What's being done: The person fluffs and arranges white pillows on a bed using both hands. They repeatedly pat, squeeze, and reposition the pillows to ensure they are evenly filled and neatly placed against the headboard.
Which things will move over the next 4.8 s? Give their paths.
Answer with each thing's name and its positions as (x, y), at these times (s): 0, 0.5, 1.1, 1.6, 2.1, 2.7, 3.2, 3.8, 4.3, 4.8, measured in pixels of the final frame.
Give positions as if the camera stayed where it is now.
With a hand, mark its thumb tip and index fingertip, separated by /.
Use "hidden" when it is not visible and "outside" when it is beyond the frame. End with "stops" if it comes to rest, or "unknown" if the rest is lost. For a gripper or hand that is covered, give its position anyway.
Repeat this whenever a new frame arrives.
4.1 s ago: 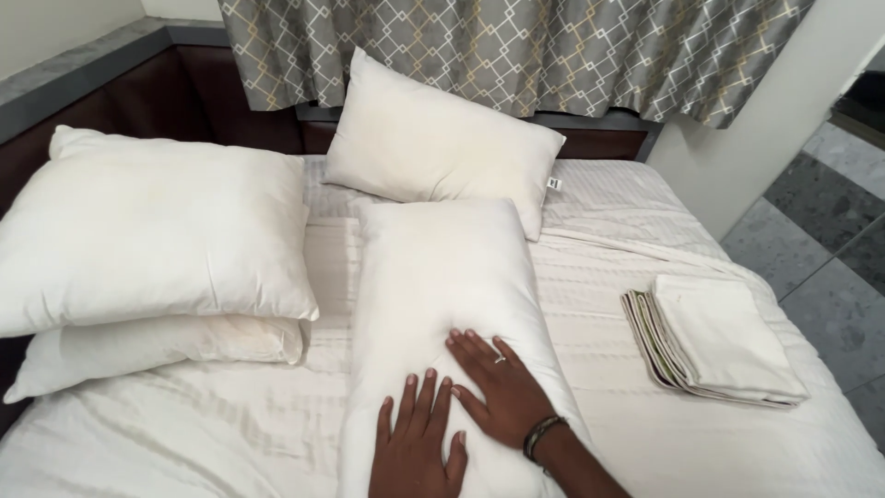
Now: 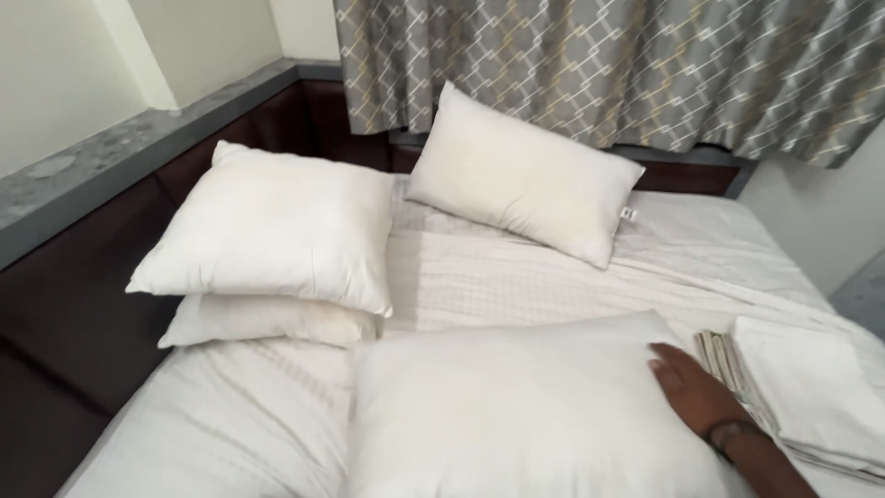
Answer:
right hand: (656, 368)/(660, 348) (688, 397)/(724, 388) (651, 427)/(671, 381) (648, 421)/(667, 377) (598, 448)/(605, 391) (552, 490)/(545, 427) (553, 488)/(547, 425) (553, 488)/(547, 426) (554, 487)/(548, 424) (562, 464)/(559, 404)

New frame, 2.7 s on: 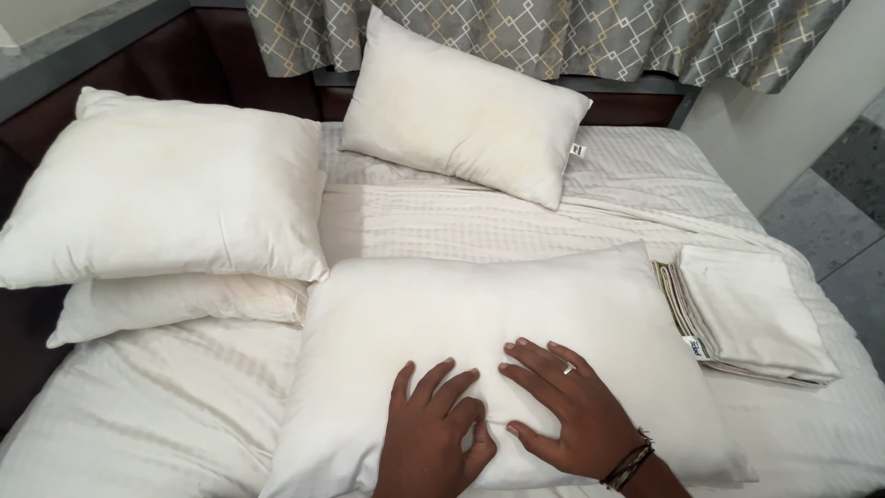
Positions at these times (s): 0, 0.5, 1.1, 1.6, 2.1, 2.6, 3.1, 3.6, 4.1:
white pillow: (491, 367) (492, 366) (492, 367) (492, 368) (496, 364) (493, 365) (495, 358) (502, 356) (513, 332)
left hand: (480, 430)/(476, 417) (467, 427)/(463, 420) (479, 428)/(474, 418) (424, 410)/(423, 397) (428, 466)/(428, 432) (419, 493)/(411, 468) (386, 452)/(385, 447) (371, 341)/(311, 311) (364, 319)/(330, 284)
right hand: (511, 427)/(501, 368) (512, 424)/(504, 366) (513, 425)/(504, 367) (512, 423)/(504, 365) (520, 400)/(515, 343) (523, 399)/(517, 342) (526, 392)/(519, 336) (665, 343)/(698, 339) (677, 332)/(706, 343)

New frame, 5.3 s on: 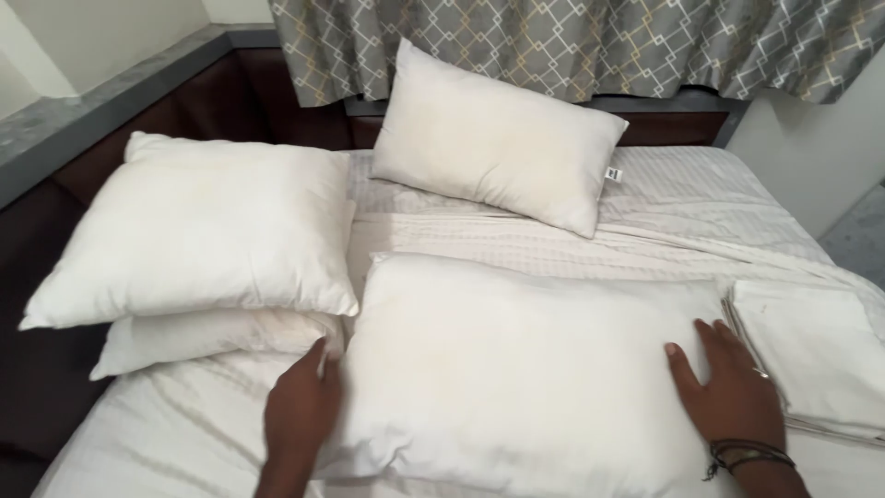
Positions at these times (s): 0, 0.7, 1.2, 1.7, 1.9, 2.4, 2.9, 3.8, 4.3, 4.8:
white pillow: (528, 376) (532, 385) (535, 390) (534, 415) (531, 418) (527, 422) (521, 407) (510, 400) (524, 416) (523, 417)
left hand: (339, 357)/(327, 343) (372, 365)/(356, 355) (377, 392)/(337, 347) (383, 388)/(368, 346) (380, 382)/(352, 350) (352, 381)/(327, 362) (548, 404)/(546, 354) (354, 342)/(345, 326) (526, 439)/(513, 376) (360, 385)/(327, 371)
right hand: (669, 354)/(698, 325) (672, 377)/(693, 338) (737, 379)/(749, 389) (720, 408)/(716, 377) (693, 394)/(717, 374) (713, 383)/(737, 384) (560, 409)/(560, 359) (662, 353)/(695, 344) (545, 431)/(558, 370) (674, 387)/(714, 369)

